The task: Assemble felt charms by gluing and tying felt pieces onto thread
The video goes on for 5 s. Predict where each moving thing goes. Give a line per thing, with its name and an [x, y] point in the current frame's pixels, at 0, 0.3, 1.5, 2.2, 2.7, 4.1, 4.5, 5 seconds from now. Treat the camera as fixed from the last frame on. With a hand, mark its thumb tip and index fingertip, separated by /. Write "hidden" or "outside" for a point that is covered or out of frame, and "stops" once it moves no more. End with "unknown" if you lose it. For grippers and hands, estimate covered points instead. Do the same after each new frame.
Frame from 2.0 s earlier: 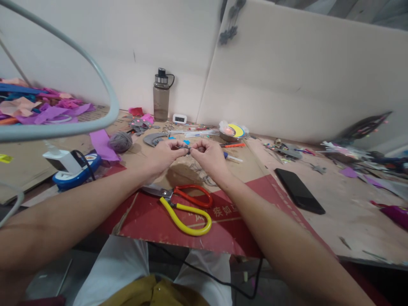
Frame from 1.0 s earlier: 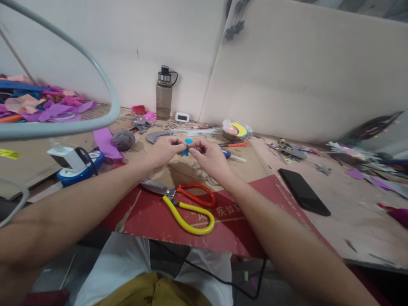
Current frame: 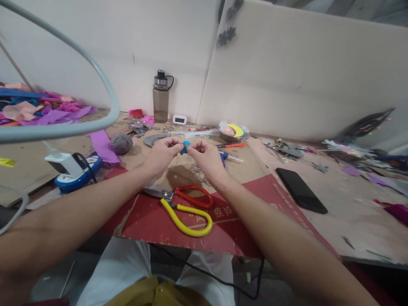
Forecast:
blue felt star charm: [184, 150] [185, 150] [185, 151] [188, 151] [189, 151] [171, 133] [173, 135] [175, 136]
blue hot glue gun: [223, 156] [223, 156] [223, 156] [223, 156] [223, 156] [211, 152] [217, 131] [207, 140]
left hand: [184, 146]/[182, 149] [188, 147]/[183, 149] [185, 146]/[183, 150] [188, 147]/[185, 152] [191, 148]/[188, 151] [170, 130]/[170, 133] [172, 132]/[171, 136] [173, 134]/[173, 137]
right hand: [187, 147]/[191, 150] [187, 147]/[189, 147] [188, 148]/[190, 146] [191, 147]/[193, 154] [192, 149]/[193, 154] [212, 157]/[218, 159] [210, 145]/[210, 136] [201, 152]/[199, 147]

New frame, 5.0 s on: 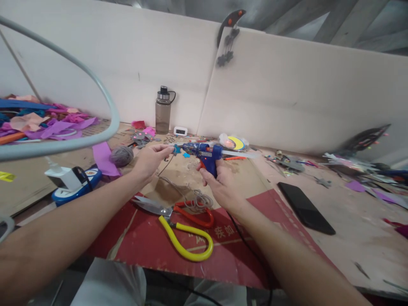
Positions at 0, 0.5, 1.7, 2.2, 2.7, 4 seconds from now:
blue hot glue gun: [208, 155] [206, 156] [207, 156] [206, 157] [207, 157] [217, 171]
right hand: [201, 167]/[200, 162] [201, 169]/[198, 162] [201, 169]/[198, 155] [200, 169]/[197, 157] [201, 169]/[198, 161] [172, 154]/[182, 148]

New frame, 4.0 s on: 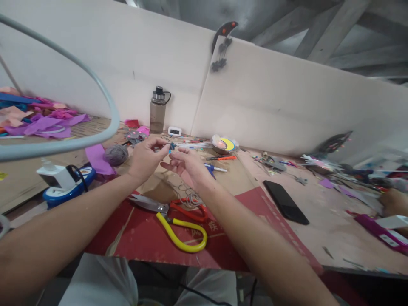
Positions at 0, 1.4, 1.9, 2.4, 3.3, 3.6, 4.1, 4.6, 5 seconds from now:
blue felt star charm: [172, 147] [181, 154] [180, 157] [185, 154] [187, 152] [190, 151] [191, 150] [190, 151] [185, 154]
left hand: [170, 145]/[170, 145] [180, 151]/[178, 153] [174, 145]/[175, 152] [167, 147]/[162, 154] [169, 153]/[164, 150] [158, 143]/[152, 143] [152, 143]/[148, 142] [149, 131]/[149, 131] [148, 128]/[146, 136]
right hand: [170, 153]/[180, 148] [185, 152]/[184, 154] [183, 154]/[184, 158] [188, 154]/[193, 156] [191, 151]/[194, 154] [194, 149]/[198, 153] [194, 149]/[197, 152] [194, 150]/[196, 153] [190, 152]/[191, 156]

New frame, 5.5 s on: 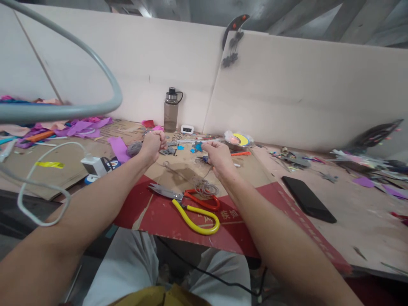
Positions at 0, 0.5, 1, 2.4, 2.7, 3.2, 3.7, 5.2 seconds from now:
blue felt star charm: [198, 146] [196, 148] [192, 153] [184, 145] [174, 139] [174, 138] [175, 139] [181, 145]
blue hot glue gun: [205, 159] [205, 159] [205, 159] [205, 159] [205, 159] [216, 165] [226, 137] [206, 146]
left hand: [165, 139]/[161, 140] [189, 140]/[192, 146] [193, 150]/[192, 152] [185, 143]/[181, 146] [175, 136]/[169, 140] [174, 134]/[171, 137] [176, 139]/[173, 139] [182, 144]/[177, 147]
right hand: [202, 145]/[202, 147] [201, 146]/[200, 149] [194, 150]/[194, 153] [190, 151]/[191, 150] [191, 152]/[193, 160] [219, 161]/[225, 164] [220, 149]/[219, 146] [202, 156]/[202, 144]

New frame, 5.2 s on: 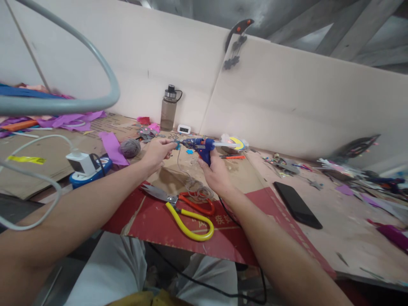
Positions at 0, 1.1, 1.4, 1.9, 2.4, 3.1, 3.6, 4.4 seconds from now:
blue felt star charm: [178, 145] [179, 146] [178, 146] [179, 147] [180, 146] [177, 141] [182, 147] [186, 150]
blue hot glue gun: [204, 148] [204, 147] [204, 148] [205, 147] [215, 157] [217, 164] stops
left hand: [179, 145]/[174, 147] [179, 146]/[175, 148] [179, 145]/[175, 147] [179, 146]/[176, 148] [182, 147]/[174, 147] [177, 142]/[172, 141] [182, 147]/[178, 145] [187, 151]/[188, 149]
right hand: [200, 158]/[200, 146] [200, 159]/[200, 146] [200, 159]/[200, 146] [200, 158]/[201, 150] [212, 163]/[215, 166] [184, 152]/[188, 144] [191, 145]/[189, 150] [192, 144]/[192, 155]

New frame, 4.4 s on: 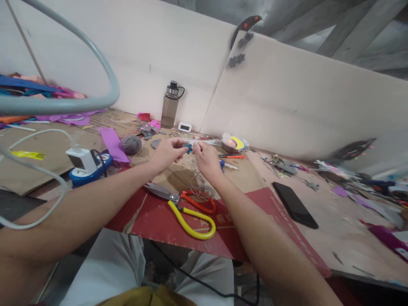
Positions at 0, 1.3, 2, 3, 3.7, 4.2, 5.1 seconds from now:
left hand: [189, 149]/[190, 148] [191, 151]/[190, 158] [190, 151]/[194, 152] [193, 148]/[194, 149] [193, 147]/[192, 149] [196, 150]/[195, 144] [191, 148]/[188, 151]
right hand: [195, 142]/[194, 154] [194, 142]/[194, 155] [191, 143]/[193, 155] [195, 145]/[196, 148] stops

